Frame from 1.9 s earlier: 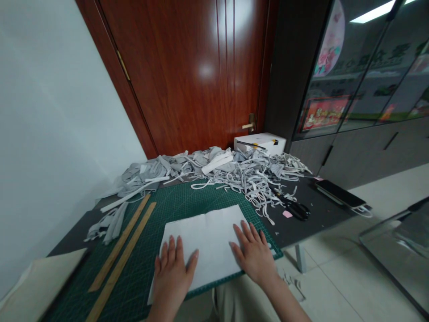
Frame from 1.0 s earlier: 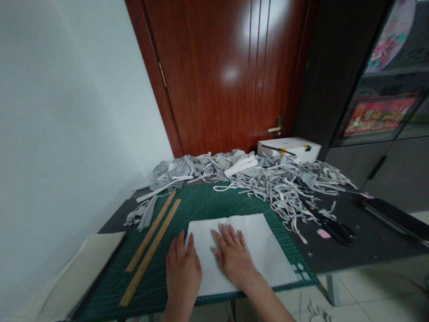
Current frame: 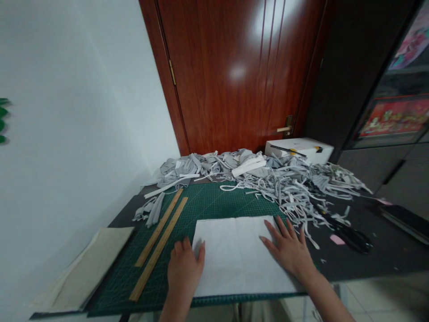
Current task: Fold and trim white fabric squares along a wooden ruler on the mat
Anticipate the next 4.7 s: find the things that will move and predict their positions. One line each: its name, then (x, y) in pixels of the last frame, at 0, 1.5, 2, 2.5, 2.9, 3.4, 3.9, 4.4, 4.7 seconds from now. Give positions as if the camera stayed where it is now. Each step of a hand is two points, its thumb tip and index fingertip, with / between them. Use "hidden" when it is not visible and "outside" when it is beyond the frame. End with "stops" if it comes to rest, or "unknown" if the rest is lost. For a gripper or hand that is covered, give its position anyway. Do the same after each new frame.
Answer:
white fabric square: (239, 254) (260, 245) (259, 243) (259, 243) (262, 248) (257, 249) (254, 247) (257, 244) (259, 244)
left hand: (200, 243)/(188, 241) (253, 282)/(256, 257) (242, 282)/(262, 265) (242, 287)/(265, 268) (260, 239)/(261, 234) (259, 240)/(256, 220) (246, 224)/(234, 214) (266, 240)/(261, 232) (263, 237)/(264, 233)
right hand: (264, 239)/(267, 221) (281, 248)/(276, 241) (288, 256)/(281, 236) (292, 260)/(282, 234) (300, 265)/(287, 245) (259, 241)/(257, 225) (269, 251)/(271, 231) (272, 252)/(272, 232) (284, 246)/(297, 229)

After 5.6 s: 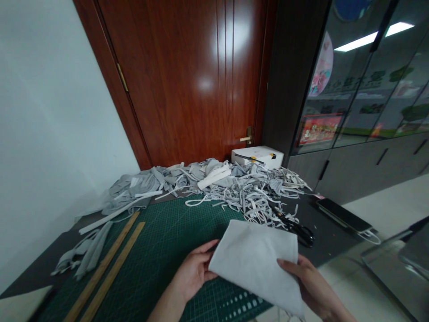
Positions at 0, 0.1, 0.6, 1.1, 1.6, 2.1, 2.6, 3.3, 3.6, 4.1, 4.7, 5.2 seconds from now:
white fabric square: (260, 261) (274, 243) (291, 226) (304, 213) stops
cream fabric piece with curled edges: (214, 176) (214, 176) (214, 176) (212, 179) (202, 166) (218, 253) (225, 268) (220, 263) (224, 264) (222, 258) (201, 226) (199, 272)
left hand: (216, 254)/(218, 241) (222, 248)/(223, 237) (184, 232)/(187, 229) (179, 230)/(181, 228) (173, 229)/(175, 226) (184, 235)/(186, 231) (201, 289)/(217, 265) (194, 261)/(190, 244) (174, 248)/(173, 233) (184, 227)/(187, 223) (162, 255)/(174, 260) (189, 238)/(193, 222)
right hand: (278, 260)/(273, 256) (289, 239)/(287, 236) unknown

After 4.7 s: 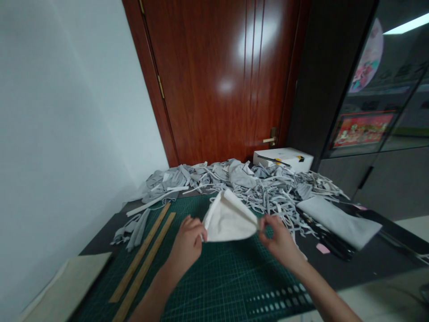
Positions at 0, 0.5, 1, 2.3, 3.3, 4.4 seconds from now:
cream fabric piece with curled edges: (229, 219) (225, 261) (233, 258) (235, 260) (237, 257) (239, 258)
left hand: (196, 239)/(206, 245) (216, 229)/(219, 215) (231, 223)/(228, 226) (233, 236)/(233, 229) (235, 223)/(233, 217) (233, 233)/(235, 236)
right hand: (262, 233)/(261, 233) (239, 250)/(239, 220) (240, 229)/(236, 220) (246, 221)/(242, 214) (247, 212)/(244, 212) (241, 222)/(240, 222)

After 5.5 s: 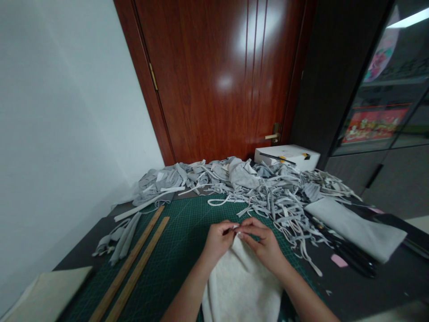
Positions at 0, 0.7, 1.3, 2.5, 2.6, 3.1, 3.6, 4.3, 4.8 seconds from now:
cream fabric piece with curled edges: (240, 284) (240, 286) (241, 288) (192, 292) (205, 291) (213, 308) stops
left hand: (239, 229)/(244, 230) (242, 234)/(248, 238) (248, 238)/(249, 239) (216, 227)/(213, 231) (226, 230)/(222, 236) (218, 223)/(220, 231) (216, 222)/(218, 229) (214, 221)/(217, 228) (212, 221)/(215, 227)
right hand: (240, 234)/(234, 231) (243, 229)/(240, 232) (243, 230)/(243, 234) outside outside outside outside/(241, 289) (237, 294)/(241, 267) (218, 289)/(223, 291)

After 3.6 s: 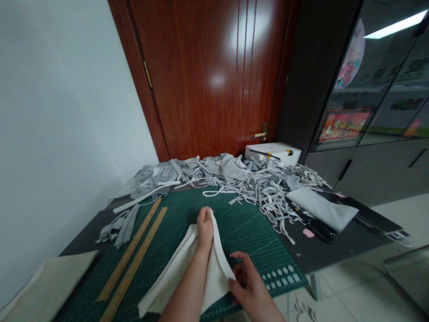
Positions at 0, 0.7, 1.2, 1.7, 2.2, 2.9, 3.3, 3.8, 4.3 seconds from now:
cream fabric piece with curled edges: (210, 273) (211, 271) (209, 273) (211, 272) (211, 273) (210, 272) (210, 273) (217, 277) (226, 282)
left hand: (210, 208)/(212, 214) (208, 207)/(210, 213) (206, 207)/(209, 212) (208, 207)/(212, 212) (210, 207)/(213, 213) (205, 205)/(208, 209) (208, 206)/(209, 210) (228, 213)/(232, 220) (229, 220)/(236, 214)
right hand: (226, 281)/(230, 256) (227, 258)/(231, 241) (213, 258)/(216, 259) (231, 266)/(224, 261) (234, 279)/(233, 286) (235, 274)/(241, 266) (240, 285)/(242, 274) (227, 268)/(237, 231) (231, 226)/(228, 222)

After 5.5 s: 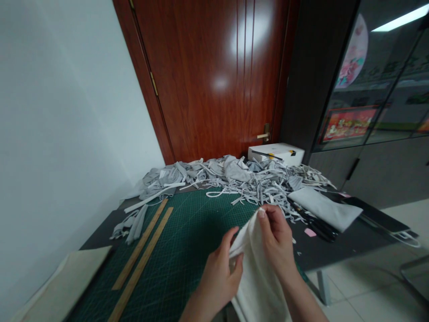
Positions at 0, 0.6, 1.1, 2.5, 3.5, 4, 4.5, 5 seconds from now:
cream fabric piece with curled edges: (256, 273) (262, 267) (254, 264) (252, 270) (241, 279) stops
left hand: (241, 257)/(239, 231) (238, 269)/(234, 279) (212, 265)/(211, 274) (203, 265)/(203, 263) unknown
right hand: (262, 213)/(258, 213) (267, 206)/(265, 206) (279, 202)/(278, 201) (308, 216)/(307, 217) (299, 249)/(301, 244) (294, 238)/(295, 237) (295, 232)/(296, 233) (297, 234)/(298, 234)

